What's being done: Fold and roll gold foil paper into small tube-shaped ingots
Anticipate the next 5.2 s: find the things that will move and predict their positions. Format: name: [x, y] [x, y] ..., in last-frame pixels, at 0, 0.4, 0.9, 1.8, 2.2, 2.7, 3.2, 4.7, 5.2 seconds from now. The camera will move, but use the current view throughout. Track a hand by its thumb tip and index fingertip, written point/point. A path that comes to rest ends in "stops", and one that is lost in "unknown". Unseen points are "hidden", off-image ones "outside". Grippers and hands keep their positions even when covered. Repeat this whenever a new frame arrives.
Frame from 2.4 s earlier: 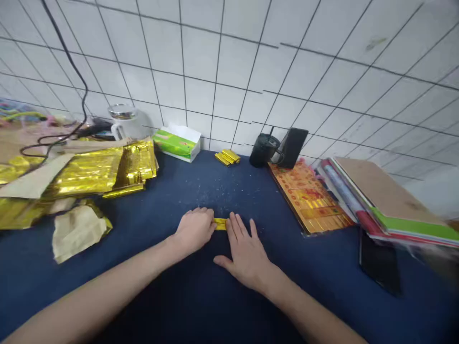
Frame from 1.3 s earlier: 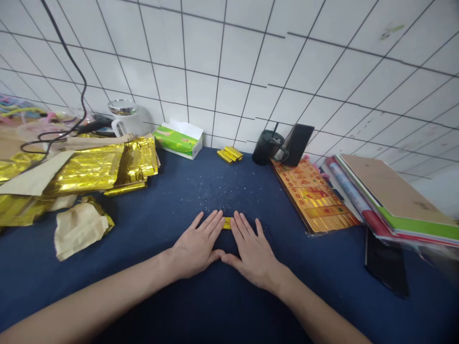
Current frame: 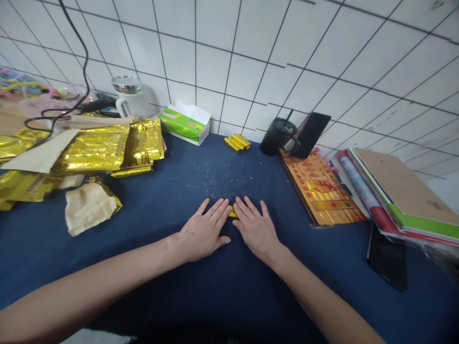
left hand: [230, 238]/[232, 210] [230, 238]/[231, 209] [231, 237]/[232, 211] [217, 213]/[220, 199] [220, 224]/[224, 209] [228, 239]/[225, 211] [229, 240]/[224, 211] [233, 264]/[232, 222] [233, 266]/[233, 224]
right hand: [235, 220]/[232, 205] [242, 229]/[240, 206] [230, 242]/[234, 209] [228, 242]/[234, 209] [227, 242]/[234, 209] [224, 245]/[229, 209] [232, 244]/[236, 211] [236, 228]/[234, 198] [232, 229]/[234, 199]

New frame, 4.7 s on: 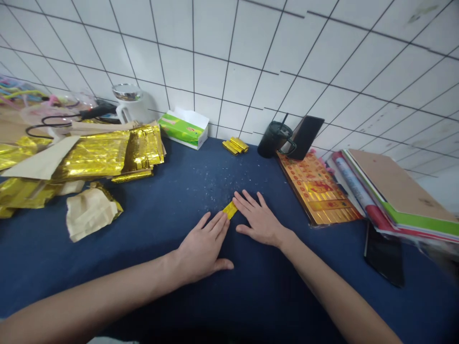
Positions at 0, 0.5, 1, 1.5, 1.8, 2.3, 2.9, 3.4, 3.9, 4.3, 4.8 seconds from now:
left hand: [234, 266]/[232, 225] [234, 268]/[233, 226] [210, 236]/[226, 214] [243, 266]/[249, 214] [235, 253]/[237, 210] [230, 285]/[232, 230] [230, 283]/[232, 230] [210, 249]/[224, 218] [245, 276]/[247, 223] [221, 280]/[224, 225] [229, 296]/[230, 230]
right hand: [236, 230]/[234, 200] [232, 231]/[234, 202] [235, 243]/[240, 212] [235, 243]/[238, 214] [235, 243]/[240, 212] [244, 225]/[238, 205] [235, 238]/[233, 206] [239, 255]/[242, 219] [239, 257]/[241, 223] [236, 232]/[232, 207] [217, 271]/[215, 223]

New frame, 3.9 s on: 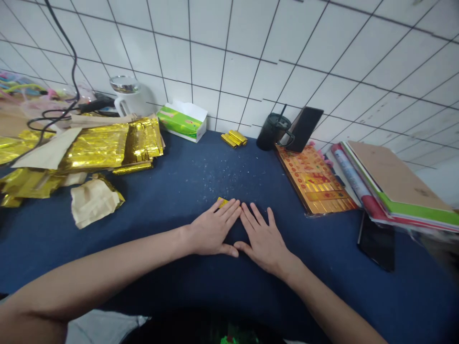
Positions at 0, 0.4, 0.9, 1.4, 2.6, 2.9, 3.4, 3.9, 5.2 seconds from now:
small folded gold foil strip: [227, 204] [223, 204] [225, 203] [226, 208] [226, 204] [226, 206] [242, 171] [239, 174] [240, 187]
left hand: [241, 258]/[244, 211] [218, 262]/[222, 213] [226, 275]/[227, 218] [218, 237]/[223, 220] [218, 207]/[217, 204] [217, 205]/[216, 206] [246, 172]/[246, 168] [250, 169]/[246, 172] [245, 181]/[242, 185]
right hand: [236, 242]/[239, 211] [233, 219]/[230, 196] [215, 253]/[213, 210] [237, 222]/[228, 207] [235, 200]/[232, 201] [233, 204]/[236, 205] [244, 186]/[245, 199] [242, 188]/[243, 204] [235, 194]/[243, 206]

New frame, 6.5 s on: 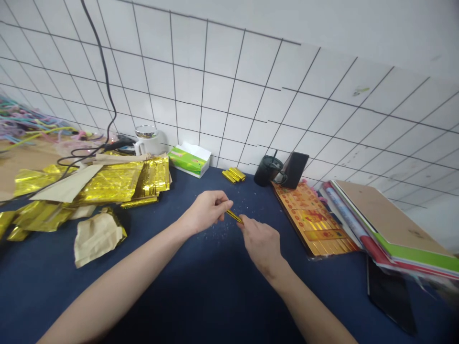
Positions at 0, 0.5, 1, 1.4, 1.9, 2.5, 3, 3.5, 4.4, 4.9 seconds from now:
small folded gold foil strip: [234, 216] [242, 237] [235, 221] [230, 214] [229, 218] [235, 211] [232, 218] [234, 220] [226, 212] [232, 223]
left hand: [233, 203]/[228, 211] [237, 215]/[240, 216] [235, 207]/[227, 218] [226, 194]/[215, 205] [228, 198]/[217, 209] [249, 224]/[239, 226] [233, 201]/[224, 211] [235, 207]/[228, 214] [222, 196]/[216, 201] [224, 212]/[227, 210]
right hand: [241, 223]/[240, 219] [236, 224]/[231, 237] [233, 225]/[233, 242] [233, 229]/[235, 247] [229, 231]/[231, 250] [237, 228]/[237, 249] [234, 231]/[237, 251] [234, 231]/[235, 247] [232, 233]/[234, 250] [239, 223]/[229, 243]

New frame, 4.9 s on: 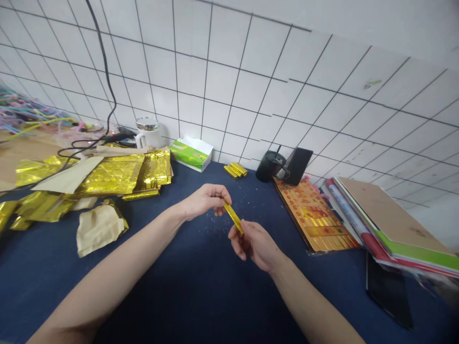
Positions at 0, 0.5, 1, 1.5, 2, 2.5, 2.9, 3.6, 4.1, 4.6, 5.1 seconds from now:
small folded gold foil strip: [234, 217] [233, 219] [234, 217] [234, 212] [243, 241] [232, 214] [234, 212] [238, 217] [235, 212] [240, 217] [238, 213]
left hand: [226, 206]/[229, 204] [234, 207]/[229, 211] [232, 205]/[229, 209] [231, 200]/[226, 206] [235, 221]/[242, 222] [229, 203]/[228, 201] [232, 195]/[225, 211] [236, 209]/[230, 216] [235, 200]/[228, 210] [239, 216]/[241, 216] [233, 201]/[226, 211]
right hand: [241, 217]/[231, 236] [231, 228]/[235, 237] [237, 224]/[236, 239] [240, 222]/[243, 229] [233, 223]/[233, 238] [236, 223]/[238, 239] [242, 219]/[244, 225] [241, 222]/[242, 234] [244, 220]/[243, 226] [240, 219]/[241, 235] [244, 218]/[246, 233]

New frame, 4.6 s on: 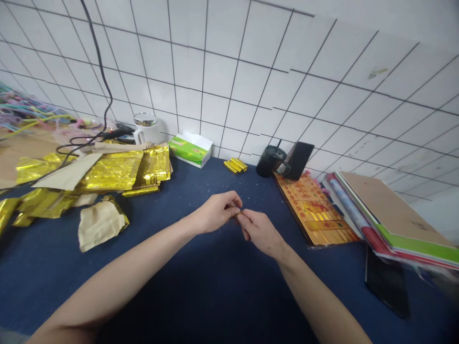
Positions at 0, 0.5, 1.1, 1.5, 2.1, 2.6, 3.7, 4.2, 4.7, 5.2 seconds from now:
small folded gold foil strip: [240, 212] [238, 207] [237, 207] [238, 214] [236, 208] [240, 213] [241, 211] [240, 216] [236, 207] [236, 202]
left hand: [239, 210]/[241, 211] [233, 196]/[225, 206] [231, 198]/[223, 205] [237, 212]/[235, 217] [230, 200]/[225, 204] [236, 209]/[239, 202] [232, 201]/[229, 211] [236, 209]/[234, 216] [230, 197]/[226, 206] [230, 193]/[226, 197]
right hand: [239, 214]/[241, 230] [244, 212]/[246, 228] [243, 213]/[248, 216] [239, 217]/[243, 228] [244, 213]/[244, 223] [245, 216]/[245, 225] [254, 217]/[251, 226] [243, 223]/[241, 219] [247, 215]/[247, 228] [249, 211]/[246, 212]

